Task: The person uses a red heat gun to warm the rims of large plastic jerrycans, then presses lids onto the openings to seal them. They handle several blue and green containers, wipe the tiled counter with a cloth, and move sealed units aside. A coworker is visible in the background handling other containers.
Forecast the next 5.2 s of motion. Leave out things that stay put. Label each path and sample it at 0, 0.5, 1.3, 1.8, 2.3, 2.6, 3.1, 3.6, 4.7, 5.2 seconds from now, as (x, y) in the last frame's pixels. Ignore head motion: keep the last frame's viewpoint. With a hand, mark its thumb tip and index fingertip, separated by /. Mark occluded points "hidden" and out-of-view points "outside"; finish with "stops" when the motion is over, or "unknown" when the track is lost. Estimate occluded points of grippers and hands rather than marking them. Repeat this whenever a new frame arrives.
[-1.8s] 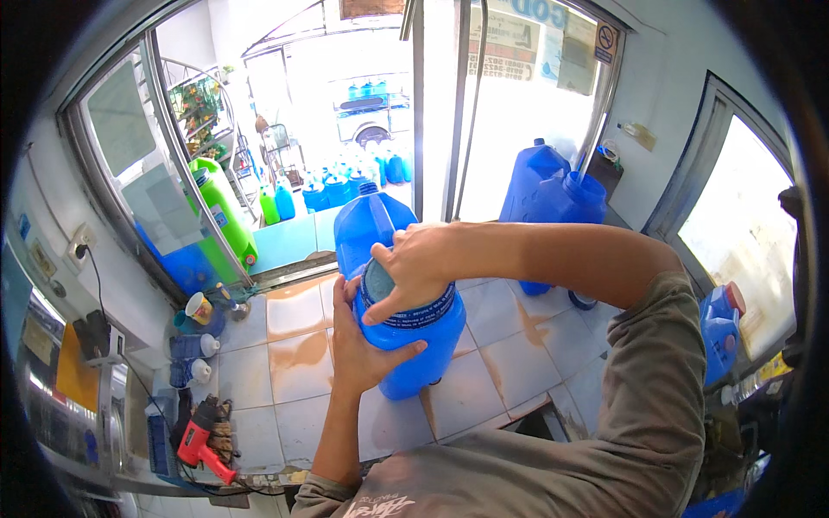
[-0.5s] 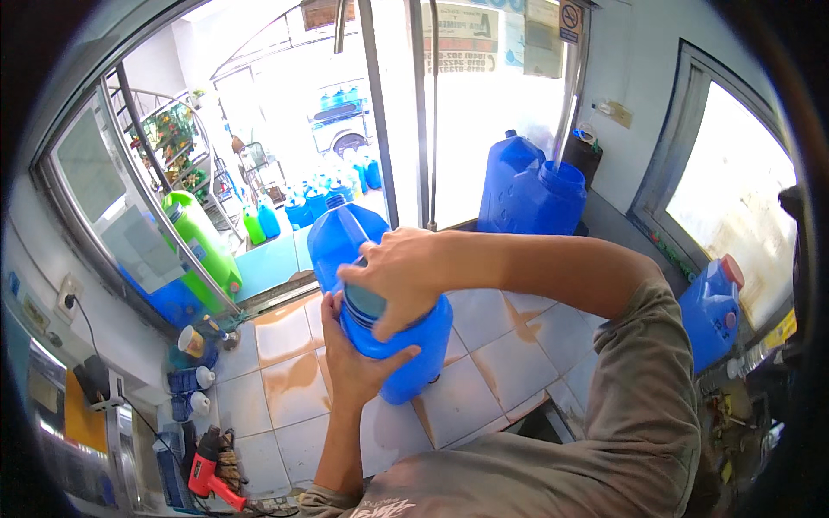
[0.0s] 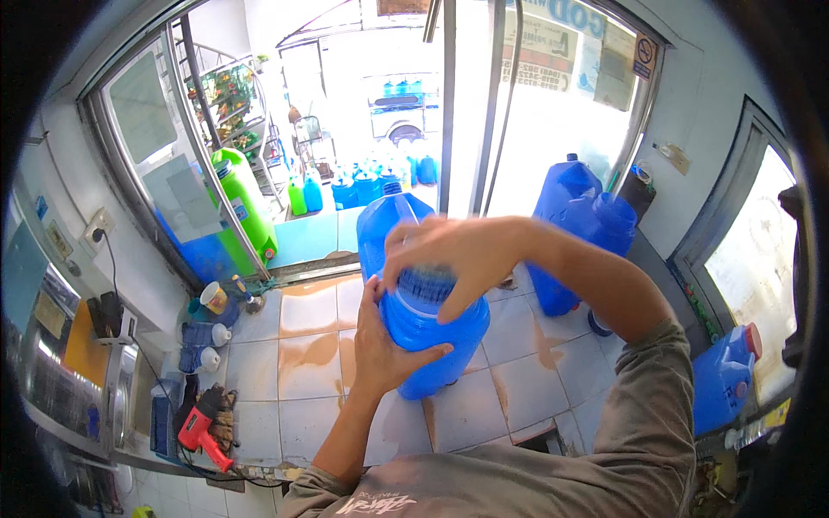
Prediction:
blue jerrycan with wide mouth: (421, 311) (419, 293) (417, 313) (426, 302) (425, 288) (413, 281) (414, 269) (419, 259) stops
dark blue screw lid: (425, 281) (463, 314) (489, 338) stops
translucent white inner cap: (422, 298) (422, 298) (429, 273) (503, 254) (491, 333) stops
blue jerrycan with red lid: (723, 379) (723, 379) (723, 379) (723, 379) (723, 379) (723, 379) (723, 379) (703, 379) (636, 368) (537, 382)
left hand: (445, 349)/(373, 278) (444, 349)/(371, 275) (436, 348)/(369, 276) (432, 346)/(361, 271) (443, 349)/(367, 274) (433, 324)/(378, 252) (428, 283)/(384, 227) (402, 277)/(354, 232) (492, 421)/(490, 410) (413, 447)/(409, 437)
right hand: (451, 318)/(404, 274) (464, 328)/(481, 306) (408, 295)/(403, 252) (458, 272)/(508, 227) (461, 294)/(492, 276) (458, 262)/(478, 261) (595, 274)/(629, 254) (737, 351)/(743, 349) (671, 357)/(680, 339) (577, 392)/(584, 357)

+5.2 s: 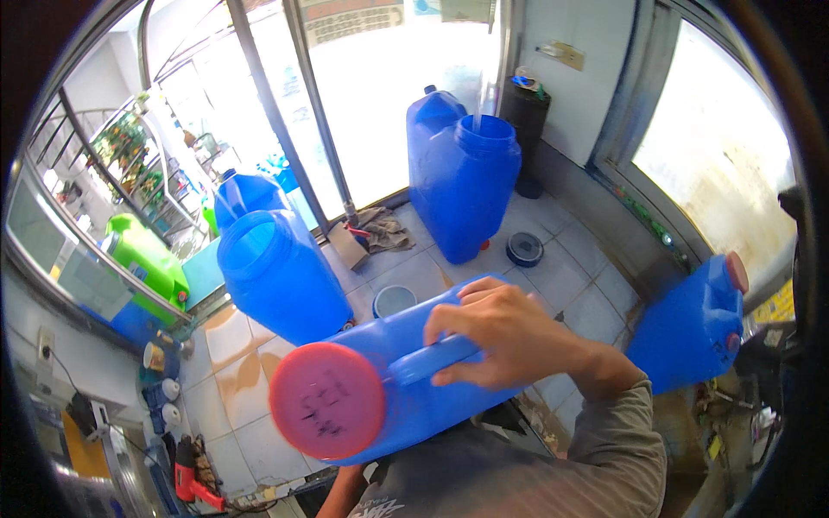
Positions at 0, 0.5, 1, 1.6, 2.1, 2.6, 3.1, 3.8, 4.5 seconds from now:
blue jerrycan with red lid: (395, 376) (226, 436) (205, 418) (205, 418) (205, 418) (205, 418) (203, 414) (212, 413) (205, 414)
wide blue printed shrink band: hidden hidden hidden (140, 471) (168, 467) (171, 429) (173, 443) (152, 453) (156, 454)
red valve lever: (358, 232) hidden hidden hidden hidden hidden hidden (357, 225) (333, 219)
left hand: (367, 435)/(362, 425) (280, 474)/(273, 468) (166, 485)/(162, 481) (139, 490)/(128, 481) (165, 504)/(134, 473) (125, 430)/(120, 409) (149, 459)/(140, 411) (146, 452)/(128, 410) (147, 458)/(119, 413)
right hand: (440, 383)/(438, 340) (195, 426)/(185, 396) (132, 414)/(148, 354) (160, 517)/(161, 504) (161, 501)/(156, 491) (151, 431)/(144, 408) (197, 376)/(203, 351) (358, 223)/(377, 223) (335, 278)/(349, 235)

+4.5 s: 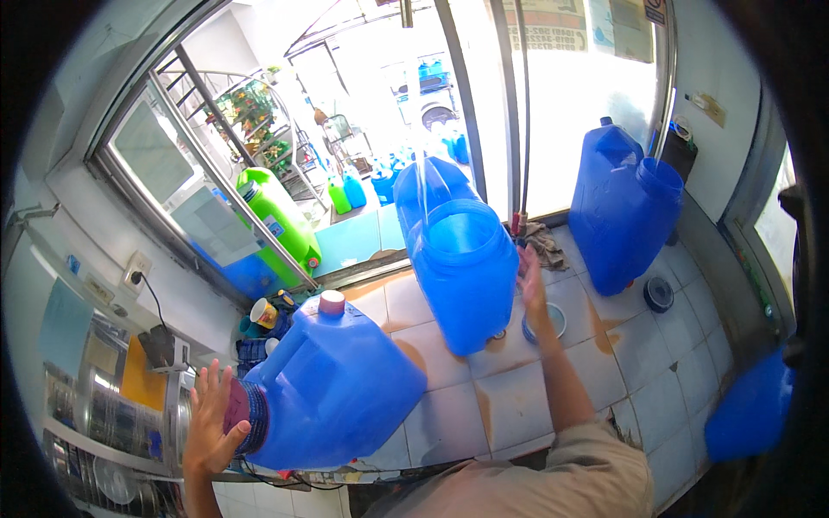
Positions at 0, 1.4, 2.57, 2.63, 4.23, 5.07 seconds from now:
blue jerrycan with red lid: (330, 388) (325, 405) (319, 384) stops
wide blue printed shrink band: (254, 417) (254, 398) stops
small blue shrink sleeve: hidden hidden (234, 379) (242, 376) (340, 445) (353, 441)
red heat gun: (257, 440) (257, 440) (257, 440) (257, 440) outside (453, 508)
left hand: (253, 425)/(226, 367) (258, 437)/(279, 388) (240, 366)/(240, 367) (247, 366)/(247, 366) (344, 429)/(347, 437) (364, 426)/(354, 420)
right hand: (513, 283)/(523, 244) (301, 347)/(294, 327) (248, 490)/(252, 477) (260, 474)/(265, 460) outside outside/(432, 516)

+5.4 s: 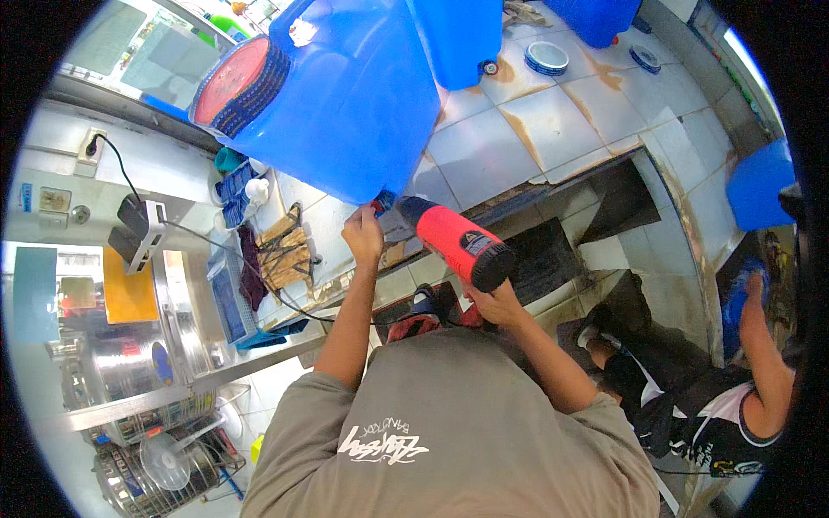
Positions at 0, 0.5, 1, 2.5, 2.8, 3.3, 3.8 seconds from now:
red heat gun: (456, 241) (390, 273) (438, 262) (82, 69) (90, 95) (503, 79) (502, 97)
left hand: (369, 204)/(375, 207) (339, 213)/(351, 204) (233, 157)/(193, 133) (271, 124)/(203, 86) (271, 153)/(192, 81) (302, 146)/(207, 89) (312, 142)/(194, 108)
right hand: (461, 285)/(457, 274) (425, 303)/(408, 262) (475, 292)/(460, 249) (62, 115)/(115, 67) (120, 155)/(174, 77) (588, 165)/(528, 142) (578, 189)/(512, 154)

